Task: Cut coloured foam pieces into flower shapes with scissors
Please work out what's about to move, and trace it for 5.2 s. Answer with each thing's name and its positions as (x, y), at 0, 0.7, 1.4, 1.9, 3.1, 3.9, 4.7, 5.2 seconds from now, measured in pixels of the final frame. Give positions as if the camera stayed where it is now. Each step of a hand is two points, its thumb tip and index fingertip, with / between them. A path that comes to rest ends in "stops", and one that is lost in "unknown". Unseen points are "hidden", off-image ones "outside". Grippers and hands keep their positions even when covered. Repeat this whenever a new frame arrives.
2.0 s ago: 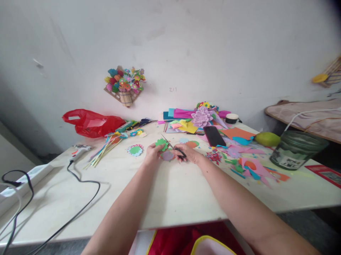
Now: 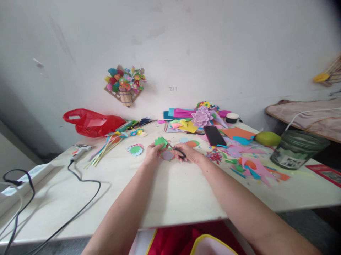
black-handled scissors: (173, 147) (174, 146) (174, 146) (174, 147) (173, 147) (174, 146) (179, 142) (177, 144)
right hand: (171, 153)/(174, 154) (171, 150)/(175, 154) (171, 151)/(175, 154) (171, 150)/(175, 154) (171, 152)/(175, 153) (171, 150)/(176, 154) (174, 146)/(176, 146) (175, 151)/(178, 149)

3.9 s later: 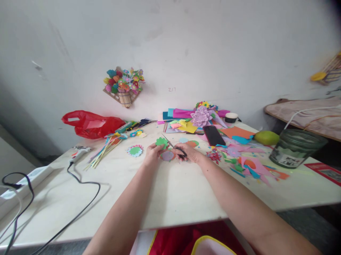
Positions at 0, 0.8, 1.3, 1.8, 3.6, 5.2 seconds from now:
green foam flower: (162, 142) (159, 138) hidden hidden (135, 151) (135, 151)
right hand: (171, 150)/(175, 154) (173, 146)/(176, 146) (175, 151)/(178, 150) (176, 150)/(178, 148) stops

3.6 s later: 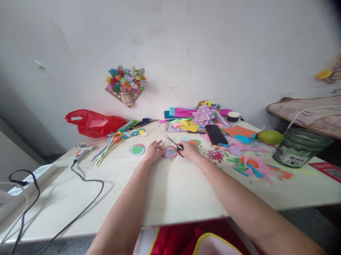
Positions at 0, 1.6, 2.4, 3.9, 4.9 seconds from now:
black-handled scissors: (176, 145) (174, 145) (185, 136) (177, 153) (177, 153)
lilac foam circle: (170, 153) (170, 152) hidden (169, 145) (169, 145)
right hand: (179, 150)/(178, 146) (177, 149)/(179, 145) (183, 140)/(185, 139) (194, 139)/(191, 137) (193, 138)/(191, 139)

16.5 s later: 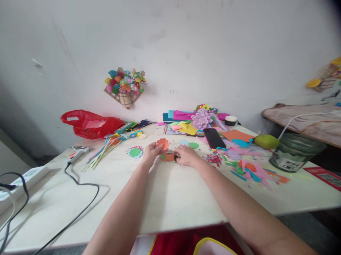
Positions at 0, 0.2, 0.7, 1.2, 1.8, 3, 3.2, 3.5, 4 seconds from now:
black-handled scissors: (174, 154) (175, 154) (176, 152) (177, 144) (171, 150) stops
right hand: (177, 158)/(175, 154) (178, 157)/(175, 152) (184, 154)/(178, 151) (180, 150)/(177, 146) (170, 152)/(173, 157) (168, 151)/(170, 157) stops

